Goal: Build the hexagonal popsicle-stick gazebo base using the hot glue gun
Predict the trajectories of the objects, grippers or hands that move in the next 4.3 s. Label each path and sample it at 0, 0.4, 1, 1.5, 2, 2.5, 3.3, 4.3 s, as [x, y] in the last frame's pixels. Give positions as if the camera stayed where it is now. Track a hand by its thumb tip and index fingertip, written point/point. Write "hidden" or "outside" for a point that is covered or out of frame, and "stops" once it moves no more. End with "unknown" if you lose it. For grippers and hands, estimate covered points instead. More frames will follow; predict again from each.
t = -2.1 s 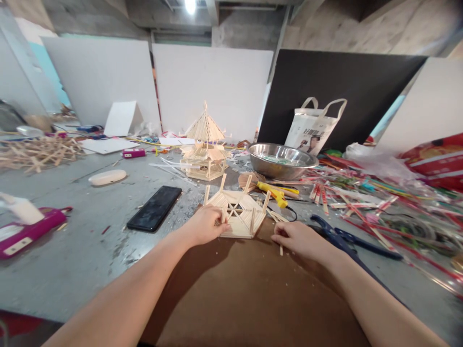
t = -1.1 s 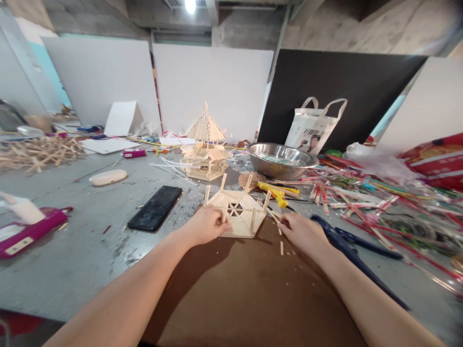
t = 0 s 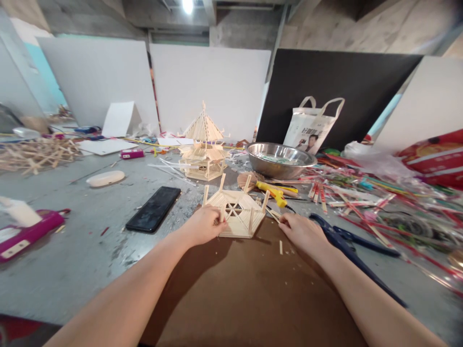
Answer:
thin wooden popsicle sticks: [273, 216] [275, 216] [276, 211] [267, 204] [250, 233] [268, 221] [269, 216] [259, 224]
left hand: [226, 223]/[224, 226] [223, 221]/[222, 224] [228, 215]/[222, 221] [219, 202]/[218, 204] [219, 202]/[218, 207] [218, 201]/[218, 201] [214, 199]/[215, 203] [247, 241]/[248, 224]
right hand: [282, 223]/[282, 226] [286, 224]/[283, 225] [287, 217]/[282, 215] [277, 219]/[272, 214] [263, 234]/[261, 234] [278, 217]/[276, 216] [279, 212]/[280, 211] [268, 222]/[269, 215]

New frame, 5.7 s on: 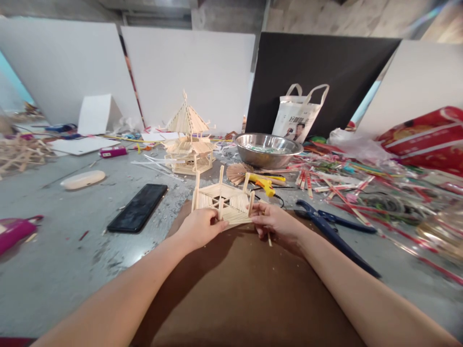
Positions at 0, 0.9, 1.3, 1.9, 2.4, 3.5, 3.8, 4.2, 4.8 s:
hexagonal popsicle-stick base: [222, 202] [222, 205] [223, 205] [220, 207] [224, 212] [221, 224] [219, 228] stops
thin wooden popsicle sticks: [240, 222] [235, 225] [239, 227] [242, 221] [250, 225] [253, 223] [253, 224] [251, 224] [248, 217]
left hand: [227, 222]/[218, 228] [211, 221]/[216, 223] [215, 215]/[219, 218] [228, 221]/[231, 229] [242, 241]/[246, 234] [221, 204]/[235, 225] [233, 221]/[241, 232] [239, 216]/[241, 222] [253, 225]/[248, 232]
right hand: [251, 221]/[245, 210] [249, 220]/[248, 210] [251, 215]/[251, 208] [253, 211]/[254, 206] [257, 208]/[257, 205] [259, 206]/[261, 203] [257, 207]/[258, 205] [252, 211]/[255, 205] [248, 215]/[251, 208]

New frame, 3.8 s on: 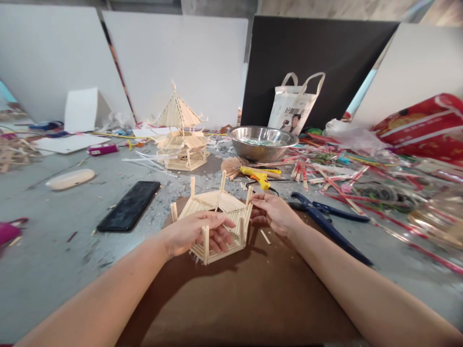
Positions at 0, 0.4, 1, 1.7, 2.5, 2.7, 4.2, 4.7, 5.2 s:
thin wooden popsicle sticks: [247, 218] [245, 218] [242, 211] [246, 212] [246, 213] [246, 213] [247, 208] [247, 206] hidden
left hand: [225, 216]/[234, 227] [233, 211]/[235, 216] [247, 219]/[242, 226] [244, 221]/[241, 226] [247, 218]/[242, 223] [247, 217]/[243, 223] [249, 215]/[242, 220] [240, 214]/[235, 218] [233, 188]/[227, 193]
right hand: [251, 201]/[252, 199] [246, 205]/[249, 199] [242, 209]/[245, 202] [250, 209]/[249, 205] [247, 211]/[247, 205] [247, 210]/[247, 203] [250, 195]/[247, 204] [246, 207]/[243, 207] [246, 221]/[245, 221]

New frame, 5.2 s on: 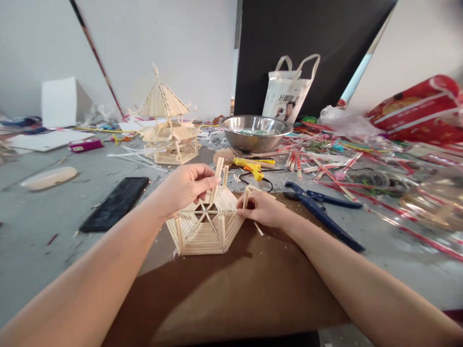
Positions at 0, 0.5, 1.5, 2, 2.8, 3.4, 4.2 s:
left hand: [221, 179]/[216, 185] [230, 185]/[224, 192] [240, 215]/[233, 219] [241, 215]/[236, 221] [244, 214]/[239, 222] [246, 225]/[229, 230] [241, 223]/[231, 230]
right hand: [239, 213]/[238, 213] [235, 223]/[237, 220] [238, 202]/[239, 206] [238, 198]/[241, 205] [238, 200]/[244, 209] [237, 204]/[243, 213] [236, 206]/[243, 215]

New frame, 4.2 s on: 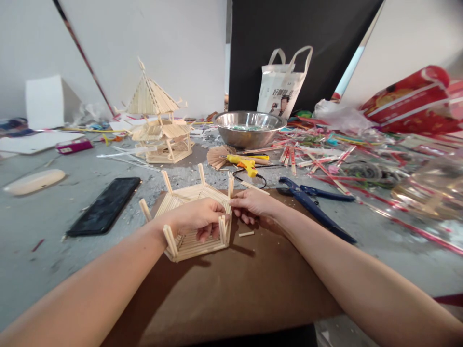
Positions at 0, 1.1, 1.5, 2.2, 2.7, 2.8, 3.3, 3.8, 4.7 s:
thin wooden popsicle sticks: [228, 208] [227, 208] [227, 208] [226, 219] [225, 219] [226, 219] [227, 213] stops
left hand: [232, 220]/[223, 228] [234, 216]/[224, 228] [235, 215]/[224, 228] [230, 225]/[215, 238] [231, 226]/[217, 231] stops
right hand: [229, 203]/[236, 212] [228, 202]/[237, 215] [228, 203]/[236, 215] [232, 211]/[230, 207] [232, 212]/[229, 209] [231, 212]/[228, 209] [230, 211]/[226, 209] [227, 210]/[224, 208] [226, 210]/[223, 207]

